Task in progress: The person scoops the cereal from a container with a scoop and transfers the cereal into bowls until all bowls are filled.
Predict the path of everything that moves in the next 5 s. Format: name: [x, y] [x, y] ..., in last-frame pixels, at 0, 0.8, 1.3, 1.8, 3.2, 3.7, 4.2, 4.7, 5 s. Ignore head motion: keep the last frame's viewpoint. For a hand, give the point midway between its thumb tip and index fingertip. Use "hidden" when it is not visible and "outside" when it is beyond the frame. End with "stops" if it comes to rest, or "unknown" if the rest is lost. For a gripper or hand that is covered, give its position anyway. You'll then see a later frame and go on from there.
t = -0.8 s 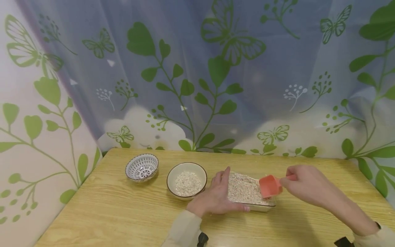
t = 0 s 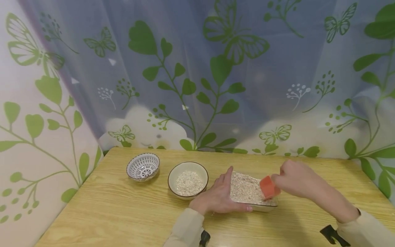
red plastic scoop: [269, 187] [264, 189] stops
right hand: [276, 177] [278, 186] [275, 186] [280, 184] [274, 189] [274, 189] [277, 188] [279, 189] [280, 190]

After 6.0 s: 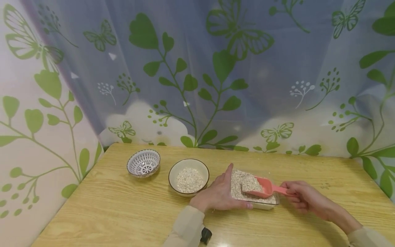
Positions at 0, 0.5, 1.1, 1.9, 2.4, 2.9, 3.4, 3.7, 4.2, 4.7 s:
red plastic scoop: [264, 188] [269, 181] [273, 175] [270, 175] [270, 175] [270, 174] [269, 174] [268, 173] [263, 169] [249, 165]
right hand: [281, 190] [286, 185] [287, 182] [286, 183] [285, 182] [286, 182] [287, 181] [286, 181] [281, 176] [270, 171]

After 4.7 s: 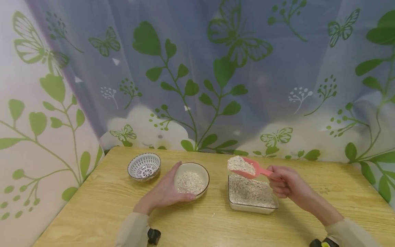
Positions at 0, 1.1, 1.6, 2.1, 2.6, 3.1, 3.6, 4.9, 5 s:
red plastic scoop: [249, 168] [219, 171] [205, 176] [200, 179] [203, 174] [202, 170] [203, 168] [207, 172] [207, 170]
right hand: [270, 174] [236, 175] [220, 177] [212, 180] [215, 179] [215, 177] [216, 176] [220, 174] [222, 174]

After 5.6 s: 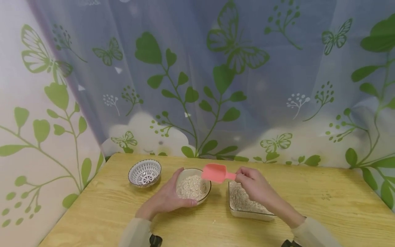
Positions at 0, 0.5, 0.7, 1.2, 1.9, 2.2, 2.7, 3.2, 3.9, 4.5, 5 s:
red plastic scoop: [217, 174] [228, 174] [234, 176] [247, 180] [263, 186] [268, 186] [272, 188] [271, 186] [266, 191] [263, 192] [263, 194]
left hand: [190, 180] [189, 180] [190, 180] [190, 180] [200, 176] [216, 178] [240, 185] [246, 187] [241, 188] [241, 188] unknown
right hand: [235, 177] [247, 178] [253, 179] [266, 182] [280, 186] [283, 187] [281, 184] [276, 179] [272, 182] [274, 186] [273, 191]

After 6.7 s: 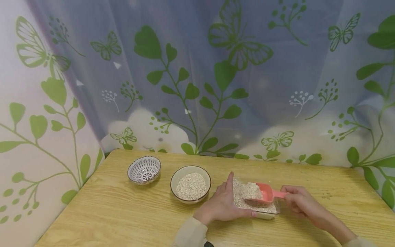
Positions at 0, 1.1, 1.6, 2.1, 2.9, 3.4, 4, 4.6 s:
red plastic scoop: [264, 194] [261, 184] [247, 174] [225, 170] [199, 180] [199, 182] [198, 180] [199, 175]
left hand: [241, 186] [206, 167] [190, 174] [189, 178] stops
right hand: [280, 197] [278, 189] [265, 180] [245, 174] [214, 179] [211, 181] [212, 179] [213, 175]

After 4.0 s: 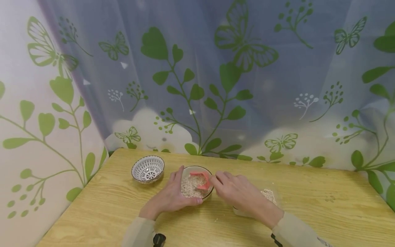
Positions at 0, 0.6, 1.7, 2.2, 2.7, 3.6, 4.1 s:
red plastic scoop: [201, 180] [203, 175] [211, 174] [216, 176] [233, 172] [257, 176] [269, 180]
cream bowl with dark rim: [195, 184] [196, 184] [196, 184] [196, 183] [198, 176] [198, 164] [196, 164]
left hand: [192, 178] [192, 178] [193, 178] [195, 178] [196, 170] [197, 158] [177, 159]
right hand: [215, 180] [216, 176] [222, 175] [229, 177] [245, 174] [268, 179] [280, 182]

